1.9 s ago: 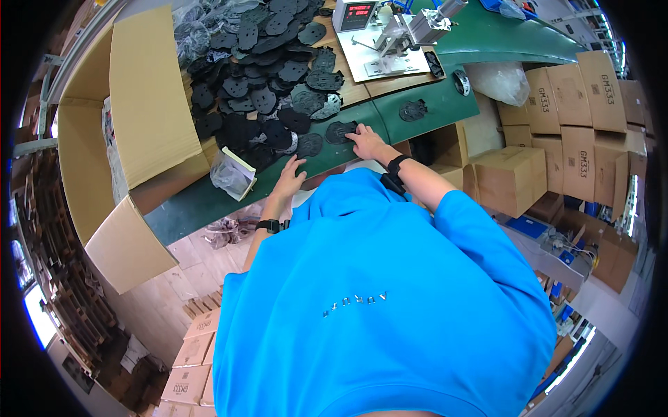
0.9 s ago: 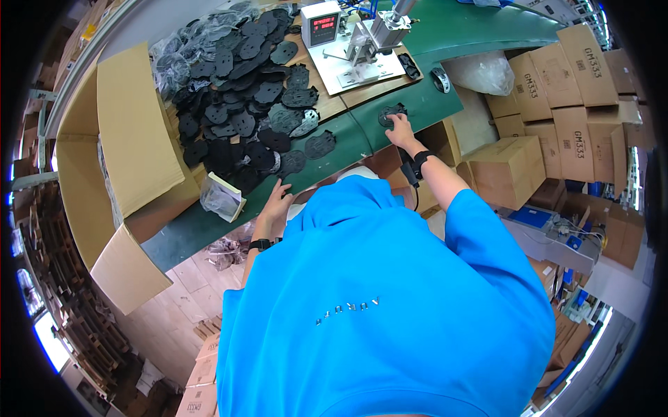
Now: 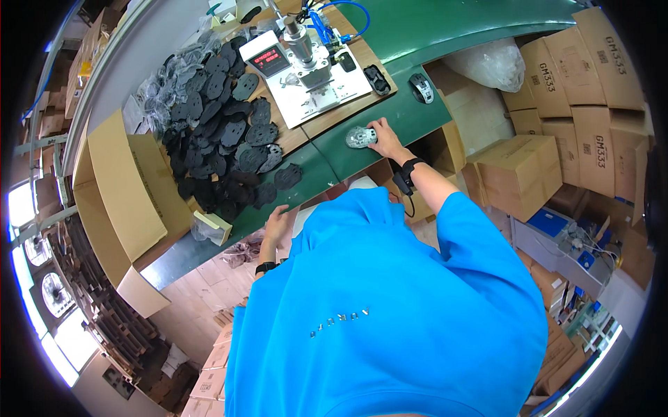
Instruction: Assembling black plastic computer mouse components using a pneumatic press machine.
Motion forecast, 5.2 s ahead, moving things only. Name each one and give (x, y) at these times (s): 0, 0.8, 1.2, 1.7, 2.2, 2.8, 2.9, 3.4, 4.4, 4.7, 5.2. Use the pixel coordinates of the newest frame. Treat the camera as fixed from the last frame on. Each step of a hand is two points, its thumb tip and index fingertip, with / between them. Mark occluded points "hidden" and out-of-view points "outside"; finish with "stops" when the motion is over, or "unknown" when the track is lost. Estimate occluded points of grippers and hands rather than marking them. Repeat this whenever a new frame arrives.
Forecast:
black plastic mouse base plate: (361, 137) (353, 57) (348, 56) (366, 55) (358, 60) (347, 56) (348, 55) (348, 53) hidden hidden hidden
left hand: (286, 213)/(287, 204) (289, 223)/(289, 215) (292, 238)/(292, 231) (292, 234)/(292, 226) (288, 233)/(289, 226) (289, 238)/(289, 230) (289, 238)/(289, 230) (289, 237)/(289, 229) (287, 230)/(287, 223) (284, 232)/(285, 225) (285, 236)/(285, 228)
right hand: (372, 145)/(369, 126) (364, 48)/(356, 39) (351, 41)/(344, 38) (350, 75)/(364, 58) (356, 64)/(360, 58) (342, 74)/(350, 61) (342, 73)/(352, 61) (343, 71)/(350, 55) (351, 71)/(358, 64) (341, 69)/(351, 61) (350, 69)/(360, 58)

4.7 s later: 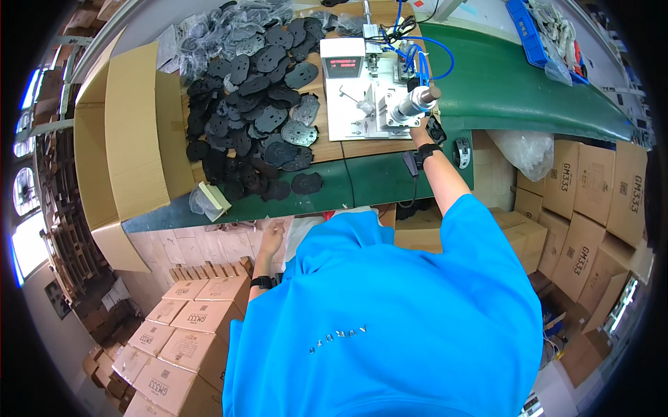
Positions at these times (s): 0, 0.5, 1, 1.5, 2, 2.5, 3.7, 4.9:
black plastic mouse base plate: hidden hidden hidden (424, 86) (458, 150) (437, 228) hidden hidden
left hand: (282, 229)/(284, 221) (282, 233)/(283, 224) (280, 234)/(282, 225) (277, 232)/(279, 224) (279, 214)/(283, 206) (300, 198)/(302, 194) (282, 209)/(283, 208) (290, 199)/(295, 185)
right hand: (402, 98)/(414, 94) (411, 103)/(425, 97) (406, 92)/(422, 88) (405, 91)/(423, 89) (455, 160)/(461, 157) (439, 232)/(440, 233) (379, 245)/(375, 246) (337, 202)/(346, 184)

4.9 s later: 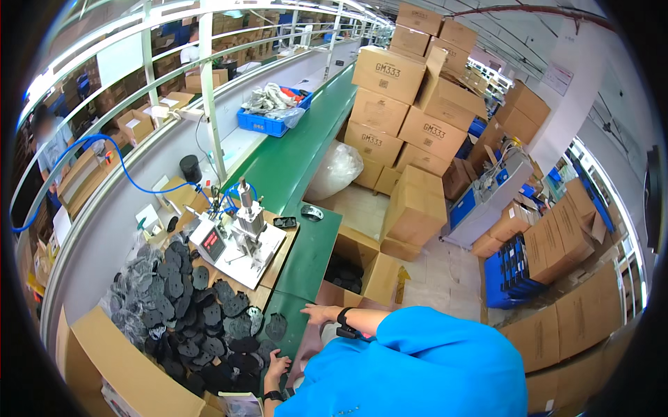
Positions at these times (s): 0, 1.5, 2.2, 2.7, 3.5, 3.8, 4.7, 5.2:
left hand: (288, 357)/(279, 350) (254, 364)/(236, 359) (235, 353)/(227, 358) (232, 364)/(228, 365) (246, 360)/(248, 365) (258, 357)/(258, 361) (269, 359)/(267, 356) (260, 364)/(256, 359)
right hand: (308, 323)/(299, 311) (311, 326)/(304, 323) (309, 315)/(309, 317) (297, 322)/(297, 324) (260, 336)/(251, 327) (254, 340)/(251, 336) (269, 341)/(262, 342) (267, 330)/(255, 328)

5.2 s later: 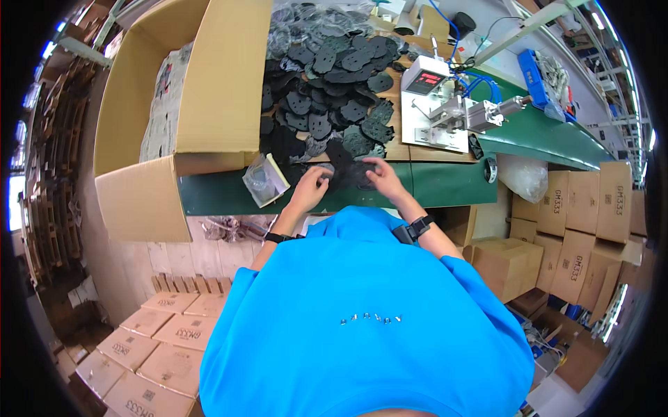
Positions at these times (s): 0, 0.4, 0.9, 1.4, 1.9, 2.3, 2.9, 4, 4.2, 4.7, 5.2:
grey plastic mouse plate: hidden hidden (316, 146) (316, 149) (321, 166) (335, 172) (338, 172) (338, 172) hidden hidden hidden
left hand: (327, 182)/(330, 174) (301, 182)/(303, 173) (312, 190)/(313, 180) (325, 186)/(325, 159) (327, 188)/(329, 172) (335, 189)/(337, 178) (335, 246)/(342, 236) (346, 206)/(347, 188) (336, 196)/(338, 173) (330, 189)/(337, 170) (335, 188)/(337, 179)
right hand: (367, 173)/(362, 159) (376, 147)/(381, 136) (377, 142)/(376, 134) (397, 192)/(392, 189) (397, 190)/(392, 187) (391, 186)/(385, 182) (397, 212)/(380, 220) (394, 213)/(382, 228) (406, 210)/(394, 215) (406, 202)/(397, 204) (388, 178)/(384, 175)

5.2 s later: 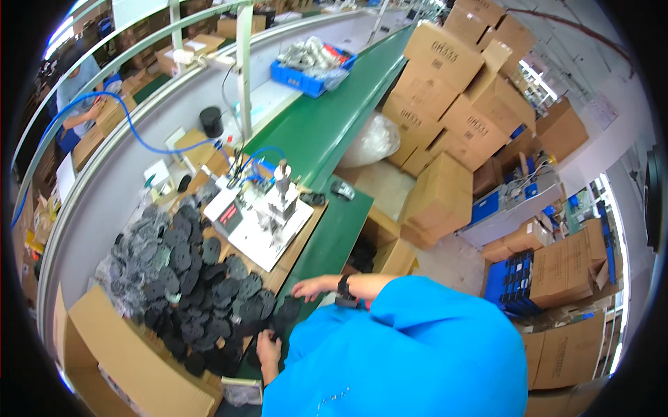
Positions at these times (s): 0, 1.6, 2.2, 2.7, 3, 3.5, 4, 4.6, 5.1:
small black block: hidden hidden (320, 193) (329, 230) (322, 254) (307, 276) (297, 288) (304, 293) (305, 289)
left hand: (279, 340)/(272, 334) (298, 328)/(294, 325) (295, 316)/(292, 313) (304, 267)/(297, 261) (325, 263)/(313, 249) (315, 282)/(304, 269) (301, 293)/(297, 281) (309, 292)/(303, 289) (310, 294)/(307, 283)
right hand: (295, 296)/(291, 295) (317, 199)/(314, 198) (318, 194)/(318, 191) (329, 226)/(326, 226) (324, 251)/(318, 251) (309, 257)/(305, 263) (310, 213)/(300, 220) (320, 198)/(316, 200) (317, 201)/(313, 203)

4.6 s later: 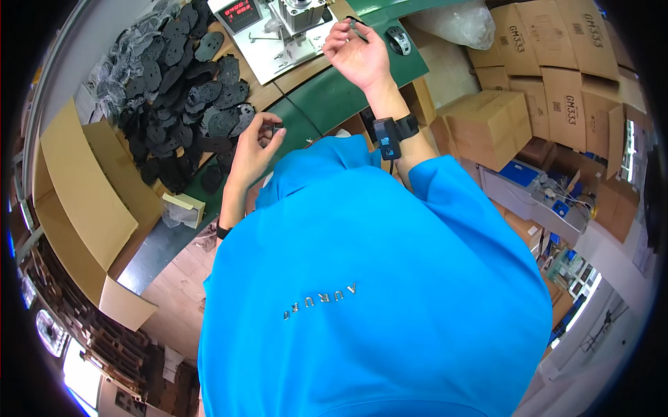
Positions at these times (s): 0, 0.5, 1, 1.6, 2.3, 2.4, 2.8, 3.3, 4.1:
small black block: (277, 129) (278, 126) (288, 118) (308, 89) (365, 31) (362, 32) (361, 32) (359, 28) hidden
left hand: (282, 132)/(278, 123) (282, 135)/(284, 119) (291, 130)/(286, 109) (286, 114)/(281, 100) (257, 123)/(258, 119) (252, 126)/(254, 123) (249, 130)/(252, 126) (243, 136)/(237, 128) (234, 160)/(222, 155)
right hand: (358, 25)/(351, 26) (352, 28)/(346, 27) (328, 32)/(311, 36) (315, 90)/(306, 83) (364, 36)/(368, 26) (363, 36)/(365, 26) (363, 34)/(360, 26) (363, 31)/(361, 27) (312, 106)/(307, 107)

